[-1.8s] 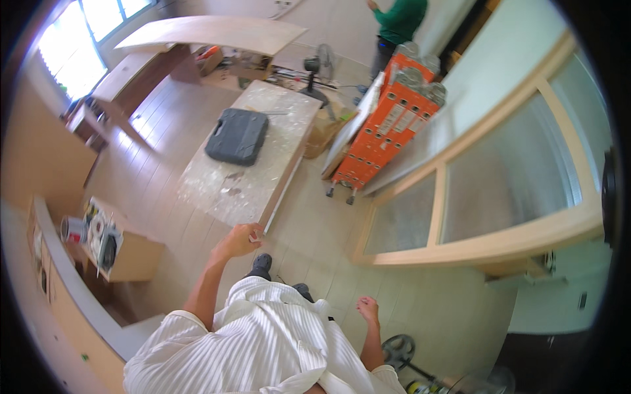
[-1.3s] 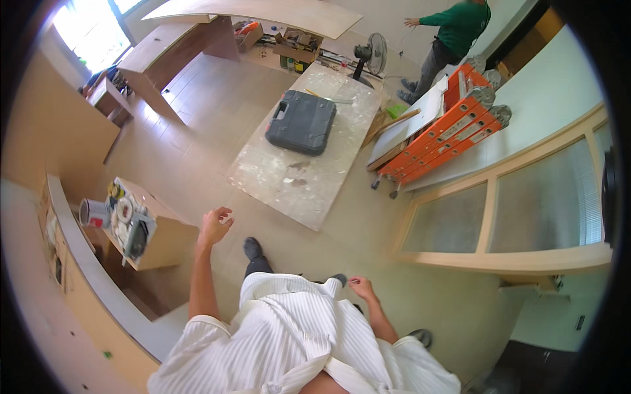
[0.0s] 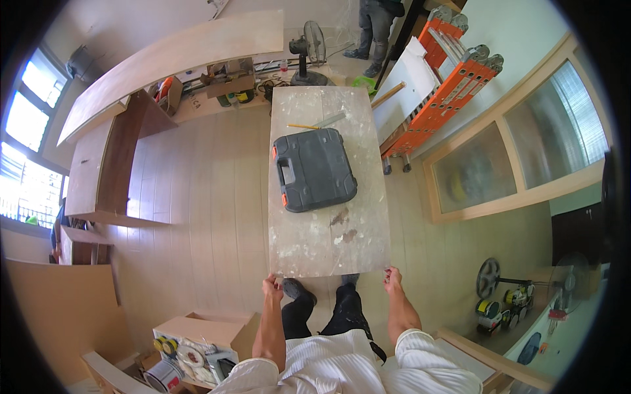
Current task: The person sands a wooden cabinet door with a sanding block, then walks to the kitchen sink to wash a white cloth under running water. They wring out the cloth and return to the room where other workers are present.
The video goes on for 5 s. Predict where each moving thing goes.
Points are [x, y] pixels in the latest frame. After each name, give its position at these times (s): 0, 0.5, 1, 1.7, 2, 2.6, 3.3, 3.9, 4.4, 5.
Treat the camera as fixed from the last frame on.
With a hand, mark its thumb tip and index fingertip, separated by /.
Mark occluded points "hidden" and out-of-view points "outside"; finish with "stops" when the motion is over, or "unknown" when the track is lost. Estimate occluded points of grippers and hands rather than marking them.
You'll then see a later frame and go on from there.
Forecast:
paint-stained low wooden table: [326, 180] [305, 182] [343, 201] stops
left hand: [270, 275]/[271, 272] [230, 260]/[235, 259] [213, 272]/[194, 264] [282, 304]/[276, 303] [183, 314]/[154, 323] [323, 326]/[323, 330] [312, 257]/[305, 257] [417, 270]/[416, 272] [414, 306]/[412, 306] [436, 323]/[437, 321]
right hand: [389, 267]/[387, 267] [354, 282]/[352, 284] [374, 256]/[374, 244] [419, 226]/[416, 225] [450, 232]/[448, 231] [441, 240]/[439, 240] [426, 176]/[424, 178] [444, 148]/[444, 150] [463, 160]/[463, 161] [439, 132]/[437, 133]

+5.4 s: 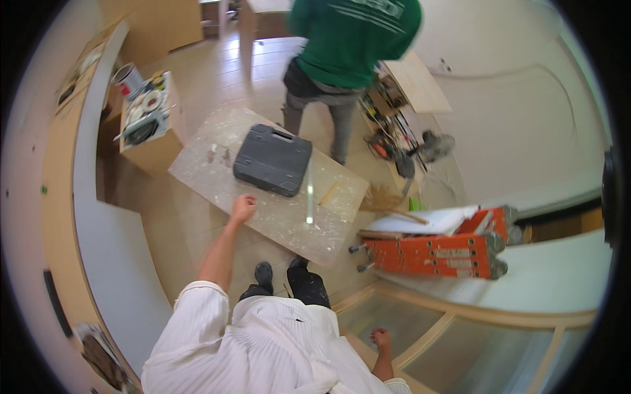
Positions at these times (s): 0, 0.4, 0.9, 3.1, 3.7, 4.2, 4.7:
left hand: [250, 208]/[252, 202] [294, 241]/[295, 237] [422, 112]/[409, 86] [406, 48]/[392, 33] [444, 103]/[442, 102] [477, 134]/[477, 132] [488, 142]/[487, 141]
right hand: [374, 329]/[372, 328] [350, 331]/[350, 330] [400, 222]/[398, 222] [458, 184]/[457, 185] [462, 194]/[462, 194] [466, 201]/[464, 204] [472, 199]/[471, 200]

